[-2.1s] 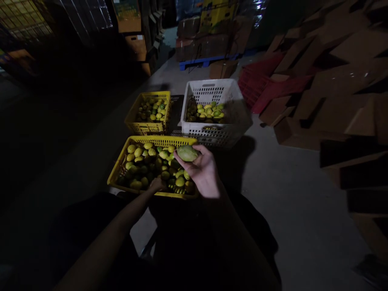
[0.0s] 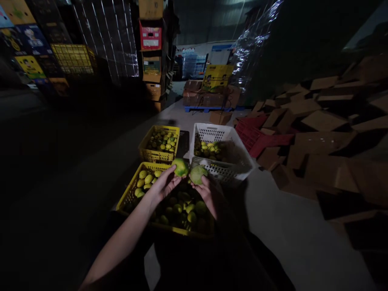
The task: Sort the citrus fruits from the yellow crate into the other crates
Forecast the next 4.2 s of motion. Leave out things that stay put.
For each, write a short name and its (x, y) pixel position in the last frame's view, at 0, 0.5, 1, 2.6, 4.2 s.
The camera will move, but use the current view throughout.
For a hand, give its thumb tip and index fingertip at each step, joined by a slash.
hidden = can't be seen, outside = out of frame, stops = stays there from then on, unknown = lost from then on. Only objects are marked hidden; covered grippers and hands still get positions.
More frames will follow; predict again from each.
pale green citrus fruit: (198, 175) (198, 173) hidden (196, 171) (163, 146)
yellow-green citrus fruit: (180, 167) (180, 170) (183, 170) (180, 168) (139, 162)
left hand: (178, 165)/(180, 167) (188, 179)/(183, 165) (190, 181)/(184, 162) (173, 168)/(175, 160) (136, 157)/(142, 158)

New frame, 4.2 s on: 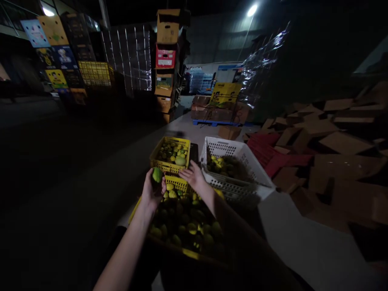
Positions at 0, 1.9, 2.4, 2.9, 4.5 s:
right hand: (188, 167)/(185, 165) (203, 213)/(204, 216) (205, 212)/(206, 212) (206, 211)/(206, 210) (224, 200)/(218, 202)

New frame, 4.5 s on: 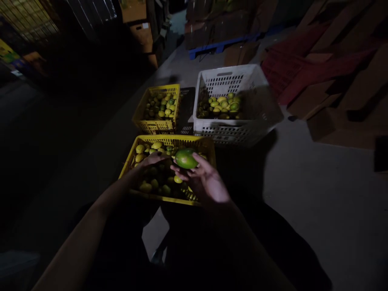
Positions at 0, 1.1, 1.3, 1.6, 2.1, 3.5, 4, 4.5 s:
dark green citrus fruit: (186, 159) (195, 154) (191, 151) (185, 147) (181, 145) (176, 148) (178, 153) hidden
yellow lemon: hidden (159, 147) (161, 145) (164, 147) (160, 144) (152, 149) (162, 153) (181, 162)
left hand: (163, 149)/(164, 152) (155, 143)/(158, 145) (156, 143)/(160, 143) (158, 145)/(161, 143) (154, 143)/(157, 140) (161, 160)/(152, 141) (159, 139)/(165, 144) (175, 146)/(181, 148)
right hand: (189, 152)/(183, 155) (191, 157)/(193, 150) unknown

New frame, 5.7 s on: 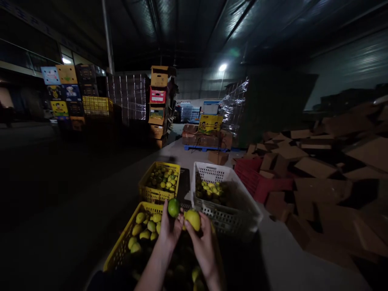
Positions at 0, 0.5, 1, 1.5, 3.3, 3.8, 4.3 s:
dark green citrus fruit: (174, 208) (165, 208) (177, 203) (184, 209) (180, 212) (162, 218) (149, 216)
yellow lemon: (192, 220) (196, 219) (205, 220) (201, 218) (198, 221) (173, 191) (155, 170)
left hand: (169, 201)/(175, 203) (158, 197)/(169, 208) (184, 206)/(175, 199) (193, 217)/(183, 203) (176, 204)/(182, 208) (162, 205)/(167, 211) (143, 207)/(149, 205)
right hand: (189, 220)/(195, 212) (203, 214)/(193, 213) (203, 222)/(205, 213) (200, 219)/(203, 213) (207, 214)/(198, 217) unknown

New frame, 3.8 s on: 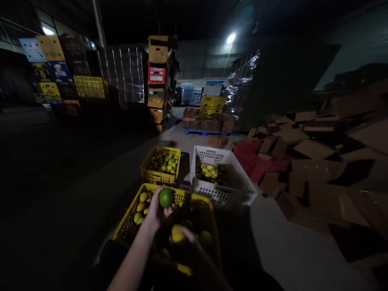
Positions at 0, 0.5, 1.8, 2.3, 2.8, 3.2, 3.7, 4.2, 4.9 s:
dark green citrus fruit: (166, 198) (153, 196) (224, 171) (224, 171) (224, 171) (224, 171) (224, 171) (224, 171) hidden
yellow lemon: (176, 174) (158, 154) hidden hidden hidden hidden hidden hidden hidden
large yellow-green citrus fruit: hidden hidden hidden hidden (185, 226) (189, 217) (222, 217) (231, 213) (209, 214)
left hand: (166, 187)/(172, 192) (148, 189)/(154, 187) unknown

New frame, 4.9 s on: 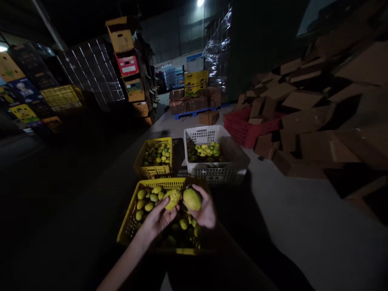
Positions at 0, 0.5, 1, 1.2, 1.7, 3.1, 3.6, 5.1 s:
large yellow-green citrus fruit: (192, 199) (198, 198) (190, 199) (184, 196) (173, 190) hidden (148, 193) (152, 194)
bumpy yellow lemon: (172, 200) (173, 194) (166, 199) (161, 197) (154, 195) (160, 205) (166, 193) (177, 194)
left hand: (171, 198)/(172, 193) (171, 183)/(178, 188) (167, 185)/(168, 190) (160, 185)/(163, 187) (149, 191)/(156, 185) (154, 190)/(160, 191) (143, 185)/(145, 184) (148, 190)/(153, 182)
right hand: (193, 181)/(190, 187) (199, 179)/(195, 185) (194, 180)/(192, 188) (184, 176)/(184, 183) (175, 184)/(175, 181) (154, 211)/(153, 193) (159, 202)/(165, 186) (176, 183)/(173, 179)

